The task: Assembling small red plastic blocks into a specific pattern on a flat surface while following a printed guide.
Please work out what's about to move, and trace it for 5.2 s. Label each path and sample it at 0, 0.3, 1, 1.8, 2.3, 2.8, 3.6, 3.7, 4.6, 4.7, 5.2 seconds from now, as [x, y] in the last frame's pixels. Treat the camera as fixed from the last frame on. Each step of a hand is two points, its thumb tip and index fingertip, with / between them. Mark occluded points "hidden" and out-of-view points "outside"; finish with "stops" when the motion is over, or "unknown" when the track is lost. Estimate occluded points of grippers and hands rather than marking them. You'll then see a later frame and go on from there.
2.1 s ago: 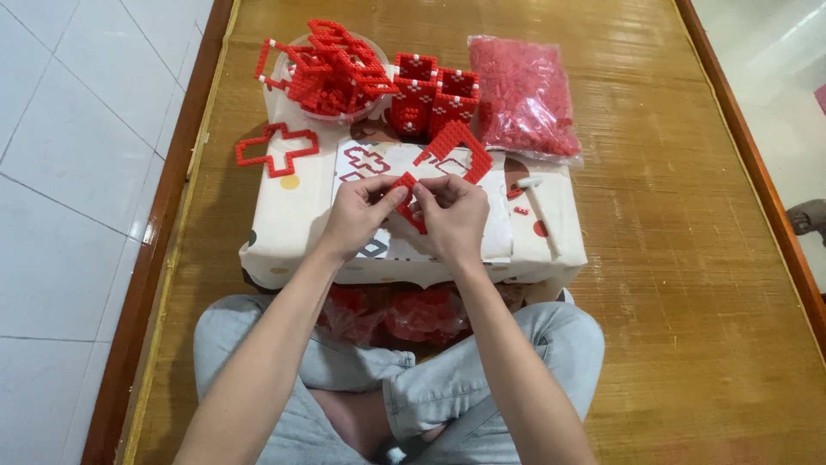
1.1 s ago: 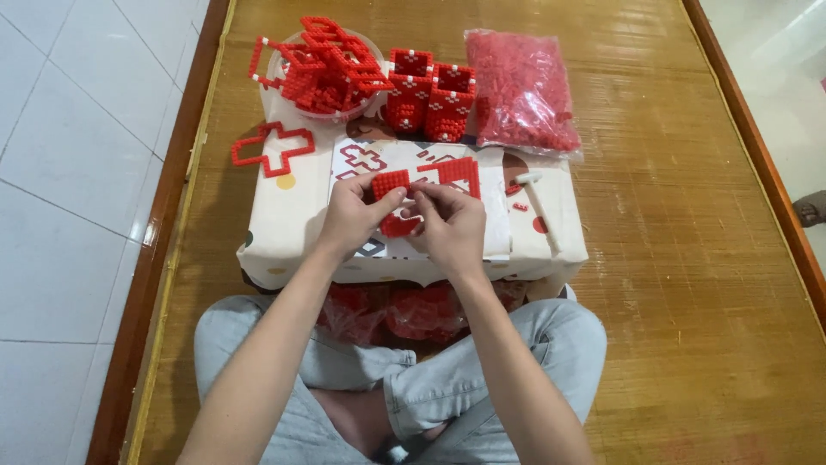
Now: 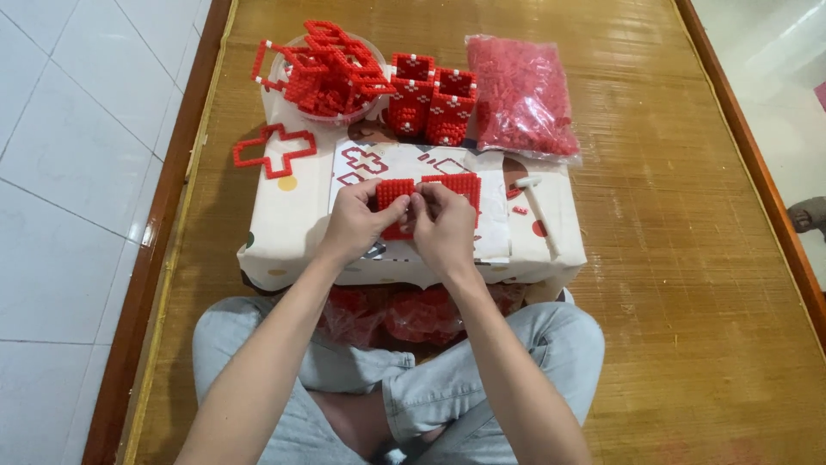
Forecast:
small white hammer: [539, 213] [539, 213] [539, 212] [452, 201] [451, 203] [452, 205] [454, 200] [450, 202] [449, 199] [443, 207] [443, 206]
left hand: [418, 199]/[410, 207] [416, 193]/[409, 202] [406, 181]/[402, 165] [401, 196]/[402, 181] stops
right hand: [412, 198]/[408, 192] [411, 196]/[409, 188] [544, 219]/[554, 217] [457, 213]/[453, 204] [453, 216]/[451, 204] [455, 219]/[454, 203] [457, 221]/[457, 202] [452, 224]/[450, 204] [455, 220]/[455, 199] [446, 223]/[444, 205] [446, 221]/[444, 203]

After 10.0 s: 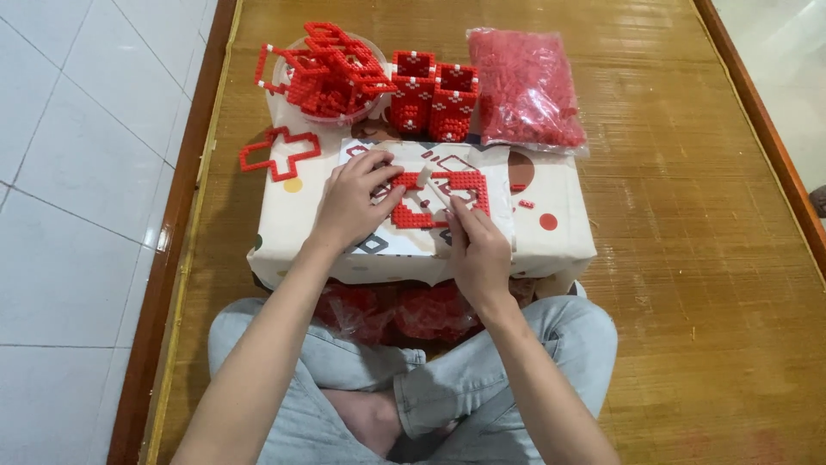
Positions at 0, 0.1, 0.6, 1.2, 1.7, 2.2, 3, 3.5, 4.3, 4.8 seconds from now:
small white hammer: [450, 203] [452, 202] [451, 203] [452, 203] [452, 204] [452, 203] [448, 206] [445, 205] [466, 200] [548, 187]
right hand: [452, 216]/[451, 199] [451, 216]/[451, 199] [451, 215]/[451, 199] [451, 214]/[452, 198] [451, 217]/[453, 199] [453, 215]/[452, 198] [451, 221]/[449, 201] [452, 221]/[447, 202] [471, 215]/[469, 195] [554, 196]/[553, 186]

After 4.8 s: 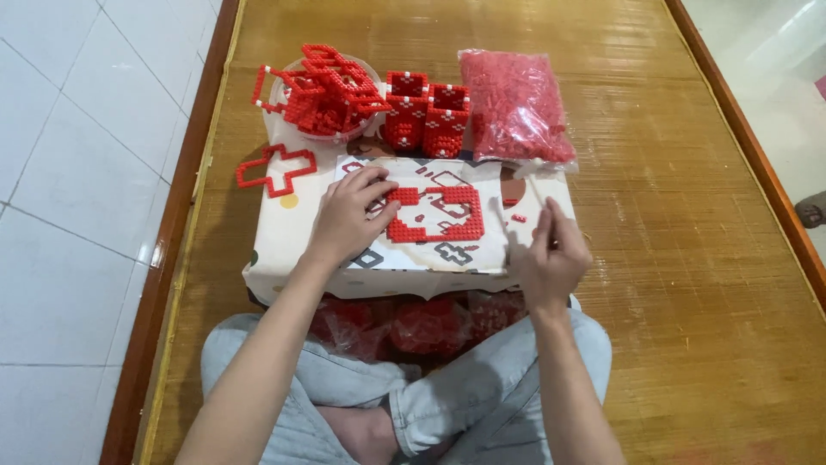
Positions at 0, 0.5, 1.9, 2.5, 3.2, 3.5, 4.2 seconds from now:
red rectangular block frame: [434, 214] [429, 212] [406, 203] [390, 188] [377, 180] stops
left hand: [400, 204]/[396, 189] [388, 198]/[394, 184] [379, 201]/[374, 175] [366, 182]/[364, 167] [350, 171]/[350, 156] stops
right hand: [546, 211]/[545, 201] [548, 216]/[551, 219] [514, 194]/[507, 193] [506, 195]/[499, 193] [486, 200]/[495, 189] [481, 208]/[501, 189] [483, 198]/[509, 169]

